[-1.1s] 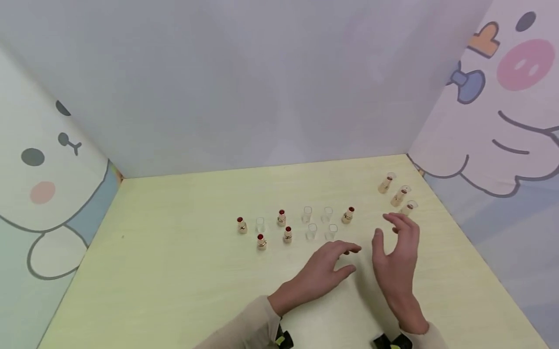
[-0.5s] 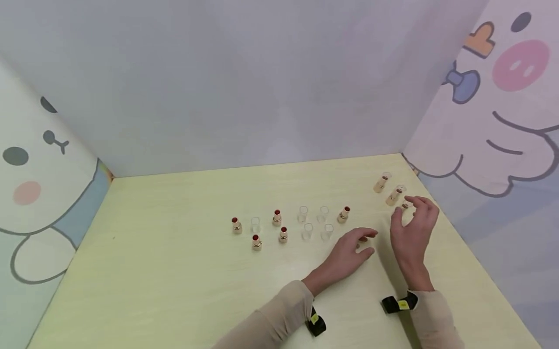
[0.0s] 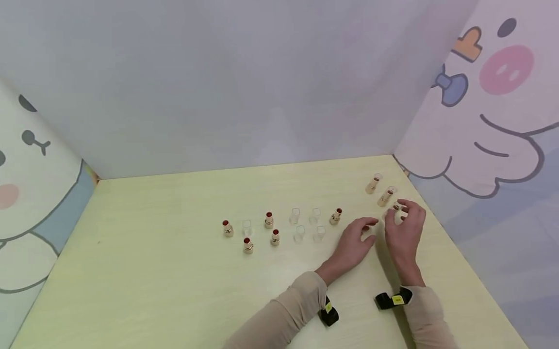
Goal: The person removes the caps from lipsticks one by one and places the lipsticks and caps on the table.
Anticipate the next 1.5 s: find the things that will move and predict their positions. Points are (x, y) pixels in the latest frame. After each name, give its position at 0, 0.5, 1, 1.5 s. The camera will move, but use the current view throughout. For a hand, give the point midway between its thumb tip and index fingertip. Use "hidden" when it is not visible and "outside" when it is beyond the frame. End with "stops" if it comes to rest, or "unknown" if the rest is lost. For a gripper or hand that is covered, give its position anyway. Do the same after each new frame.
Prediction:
gold lipstick with red tip: (392, 210) (389, 214) (383, 215) (382, 220)
left hand: (380, 230) (384, 224) (387, 219) (391, 223)

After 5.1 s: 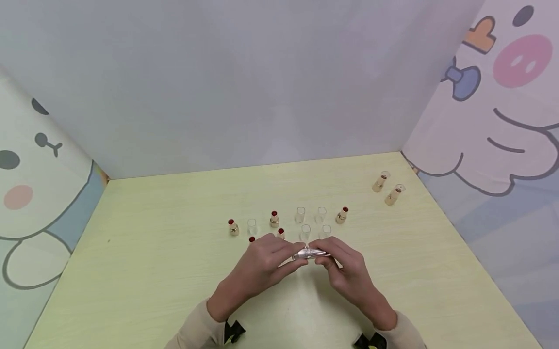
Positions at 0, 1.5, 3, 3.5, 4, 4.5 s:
gold lipstick with red tip: (303, 254) (292, 241) (294, 235) (298, 239) (300, 241) (301, 242)
clear lipstick cap: (321, 254) (349, 234) stops
gold lipstick with red tip: (341, 215) (341, 215) (341, 215) (341, 215) (345, 218) (356, 218)
left hand: (307, 259) (289, 248) (292, 241) (298, 245) (299, 247) (301, 249)
right hand: (313, 258) (347, 237) (348, 227) (347, 232) (349, 228) (367, 223)

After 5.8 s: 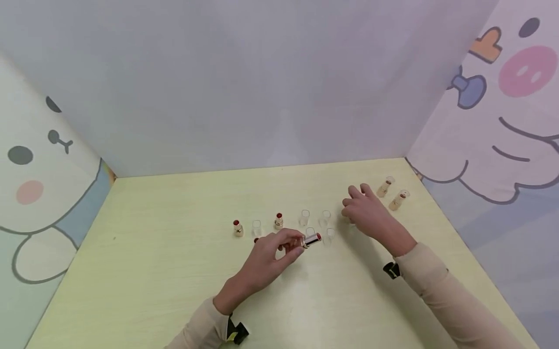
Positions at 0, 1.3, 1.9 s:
gold lipstick with red tip: (305, 242) (321, 258) (344, 263)
left hand: (304, 248) (323, 262) (344, 274)
right hand: (355, 219) (335, 247) (345, 265)

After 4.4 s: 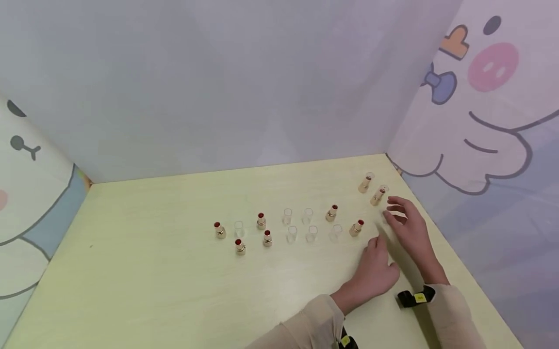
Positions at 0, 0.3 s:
left hand: (393, 250) (394, 238)
right hand: (390, 205) (389, 191)

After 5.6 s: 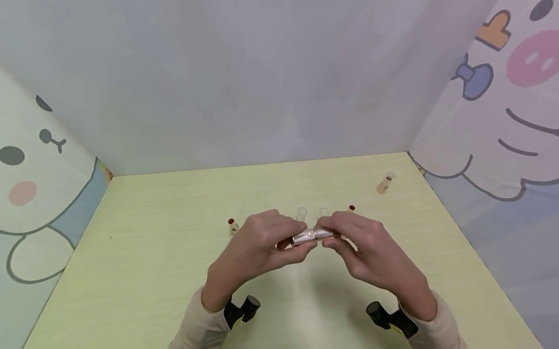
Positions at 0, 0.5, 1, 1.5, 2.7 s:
gold lipstick with red tip: (305, 238) (298, 229) (292, 223) (288, 214) (249, 205)
clear lipstick cap: (326, 234) (325, 226) (321, 221) (329, 211) (254, 224)
left hand: (307, 247) (302, 238) (297, 228) (289, 220) (250, 214)
right hand: (320, 245) (317, 231) (322, 223) (335, 214) (243, 227)

